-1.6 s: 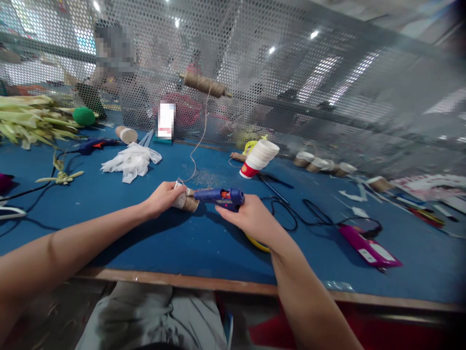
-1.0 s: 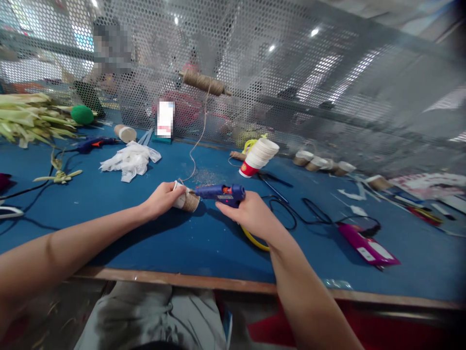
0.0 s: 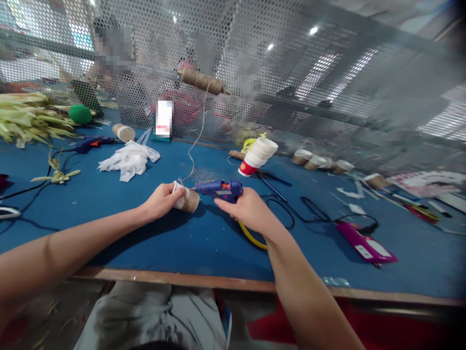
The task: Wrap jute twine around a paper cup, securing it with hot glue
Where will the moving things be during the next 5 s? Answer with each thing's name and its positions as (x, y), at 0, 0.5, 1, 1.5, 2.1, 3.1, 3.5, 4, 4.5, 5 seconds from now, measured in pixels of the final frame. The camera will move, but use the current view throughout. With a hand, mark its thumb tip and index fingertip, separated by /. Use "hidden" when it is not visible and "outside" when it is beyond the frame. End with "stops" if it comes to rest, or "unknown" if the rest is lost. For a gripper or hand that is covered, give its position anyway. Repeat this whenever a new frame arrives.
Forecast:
twine-wrapped paper cup: (186, 199) (187, 200) (186, 200) (186, 199) (187, 199) (188, 200) (192, 202) (193, 203) (196, 208) (198, 210)
blue hot glue gun: (222, 190) (224, 191) (223, 195) (223, 197) (223, 191) (236, 173) hidden hidden hidden (233, 182)
strand of jute twine: (189, 153) (189, 153) (189, 153) (189, 153) (189, 153) (189, 153) (189, 153) (203, 147) (201, 149) (200, 151)
left hand: (186, 189)/(186, 198) (186, 189)/(185, 199) (187, 187)/(189, 195) (186, 187)/(189, 195) (186, 188)/(185, 198) (187, 192)/(187, 201) (190, 198)/(185, 209) (193, 192)/(192, 203) (195, 192)/(195, 207) (194, 195)/(199, 208)
right hand: (217, 200)/(226, 209) (217, 201)/(225, 209) (218, 206)/(226, 212) (217, 209)/(223, 213) (217, 200)/(224, 207) (231, 174)/(235, 183) (209, 179)/(210, 186) (202, 182)/(205, 185) (201, 181)/(205, 186) (199, 184)/(203, 190)

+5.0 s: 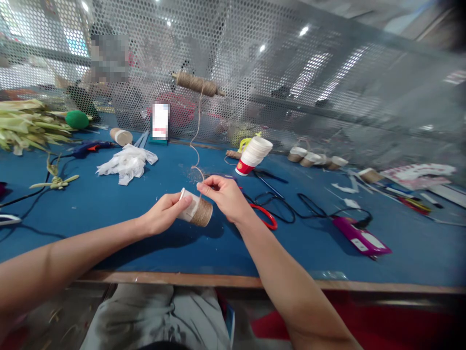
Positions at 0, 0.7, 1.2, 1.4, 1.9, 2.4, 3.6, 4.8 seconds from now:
twine-wrapped paper cup: (197, 210) (197, 208) (186, 193) (187, 192) (188, 193) (188, 192) (187, 194) (191, 209)
strand of jute twine: (197, 153) (197, 152) (188, 152) (188, 152) (189, 153) (189, 152) (190, 151) (188, 148)
left hand: (192, 196)/(197, 208) (190, 195)/(196, 207) (185, 183)/(192, 186) (189, 195)/(193, 187) (189, 200)/(194, 188) (189, 201)/(196, 188) (193, 204)/(195, 196) (193, 200)/(187, 213)
right hand: (197, 185)/(200, 190) (194, 186)/(199, 193) (192, 197)/(194, 182) (191, 198)/(195, 182) (194, 199)/(196, 184) (192, 199)/(197, 185) (195, 201)/(197, 190) (191, 197)/(182, 192)

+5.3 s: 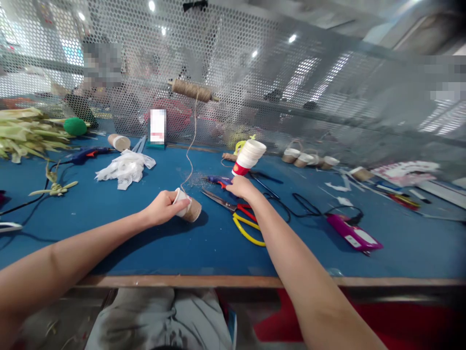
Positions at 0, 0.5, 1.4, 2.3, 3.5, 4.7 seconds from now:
blue hot glue gun: (224, 182) (229, 168) (222, 193) (220, 196) (221, 191) (223, 192)
left hand: (189, 200)/(188, 209) (188, 195)/(187, 203) (185, 192)/(186, 200) (186, 191)/(188, 197) (187, 197)/(187, 205) (186, 197)/(188, 203)
right hand: (227, 188)/(228, 188) (228, 181)/(231, 182) (215, 203)/(223, 212) stops

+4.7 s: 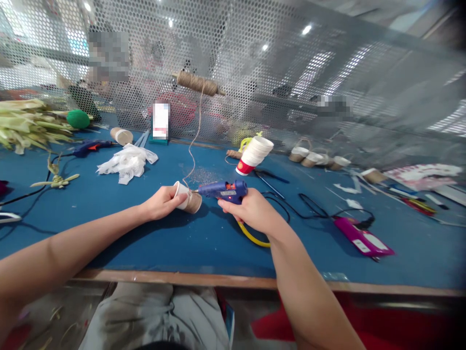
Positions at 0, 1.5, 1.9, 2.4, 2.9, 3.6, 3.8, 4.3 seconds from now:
twine-wrapped paper cup: (189, 199) (189, 200) (189, 200) (189, 199) (192, 204) (193, 206) stops
blue hot glue gun: (226, 191) (229, 193) (238, 175) (230, 177) (234, 180) stops
strand of jute twine: (190, 150) (190, 150) (190, 150) (190, 150) (197, 149) (206, 151) stops
left hand: (187, 194)/(189, 200) (188, 198)/(192, 201) (189, 199)/(187, 207) (188, 201)/(181, 211) (190, 207)/(184, 216) (192, 201)/(194, 210) (191, 202)/(192, 213) (191, 205)/(189, 216)
right hand: (219, 202)/(228, 212) (221, 205)/(230, 216) (229, 185)/(231, 186) (227, 178)/(233, 184) (189, 184)/(186, 190) (198, 181)/(202, 186) (196, 183)/(200, 187) (195, 186)/(199, 192)

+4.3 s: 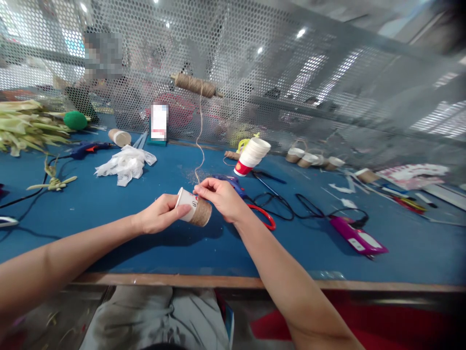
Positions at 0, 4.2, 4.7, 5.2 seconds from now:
strand of jute twine: (202, 154) (189, 147) stops
left hand: (190, 206)/(189, 218) (188, 199)/(193, 205) (188, 200)/(194, 207) (190, 202)/(194, 210)

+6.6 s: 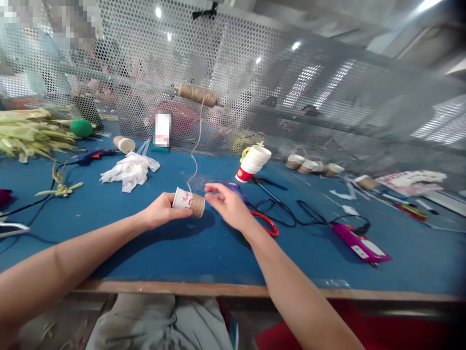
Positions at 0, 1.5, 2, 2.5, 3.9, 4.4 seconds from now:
blue hot glue gun: (236, 190) (234, 182) (228, 192) stops
left hand: (195, 213)/(195, 207) (191, 201)/(192, 207) (187, 200)/(189, 200) (188, 203)/(188, 203) stops
right hand: (209, 192)/(207, 186) (221, 192)/(222, 191) (219, 202)/(227, 210) stops

